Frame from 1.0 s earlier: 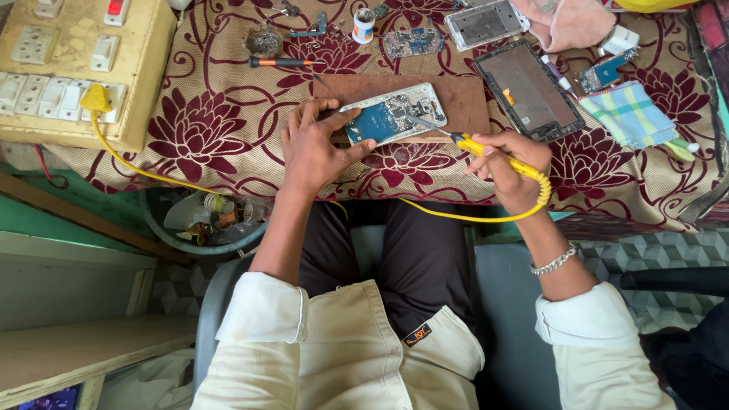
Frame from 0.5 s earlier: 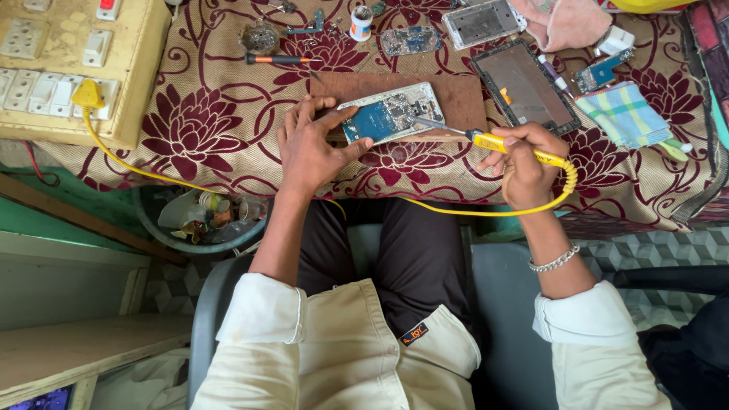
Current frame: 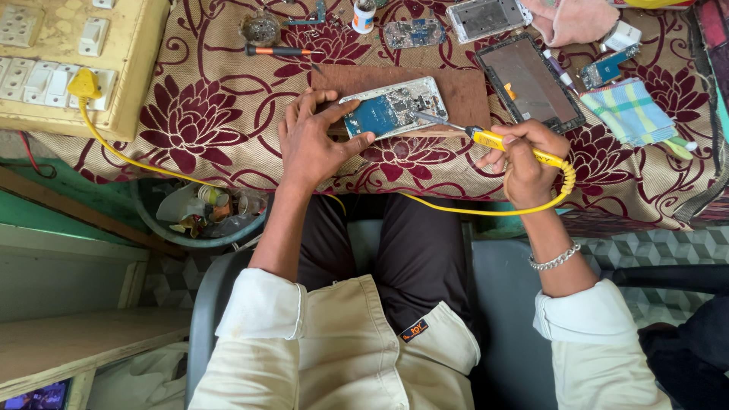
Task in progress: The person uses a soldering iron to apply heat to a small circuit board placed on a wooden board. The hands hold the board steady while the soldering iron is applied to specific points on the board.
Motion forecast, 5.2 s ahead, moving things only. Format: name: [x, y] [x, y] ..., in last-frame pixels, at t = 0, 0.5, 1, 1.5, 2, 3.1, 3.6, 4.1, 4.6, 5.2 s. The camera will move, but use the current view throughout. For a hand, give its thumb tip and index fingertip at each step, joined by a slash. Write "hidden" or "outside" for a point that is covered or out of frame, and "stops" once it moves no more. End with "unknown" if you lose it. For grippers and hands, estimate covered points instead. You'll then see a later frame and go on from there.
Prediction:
right hand: [510, 138]/[495, 138] [506, 137]/[494, 138] [516, 131]/[503, 133] [514, 133]/[500, 137] [511, 134]/[498, 140] [508, 134]/[494, 138] [517, 127]/[506, 128] [518, 129]/[506, 132] [516, 127]/[505, 129] [494, 133]/[483, 135]

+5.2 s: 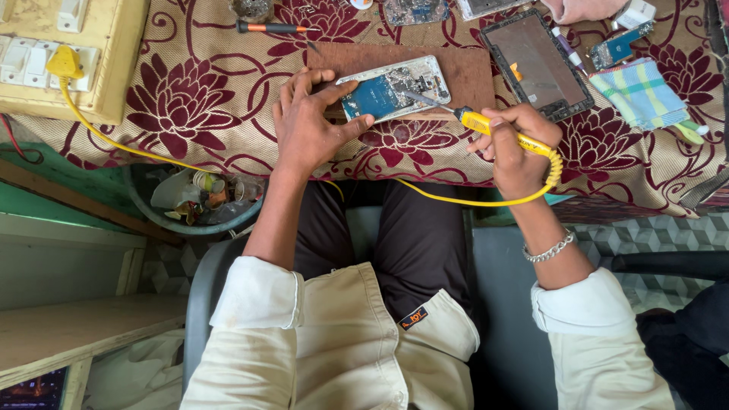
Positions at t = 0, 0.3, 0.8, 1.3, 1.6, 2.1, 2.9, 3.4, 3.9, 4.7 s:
right hand: [498, 118]/[486, 120] [506, 117]/[496, 120] [500, 117]/[487, 120] [495, 118]/[485, 123] [496, 120]/[484, 124] [491, 125]/[481, 132] [502, 125]/[493, 131] [513, 119]/[498, 123] [520, 109]/[507, 111] [519, 112]/[507, 115]

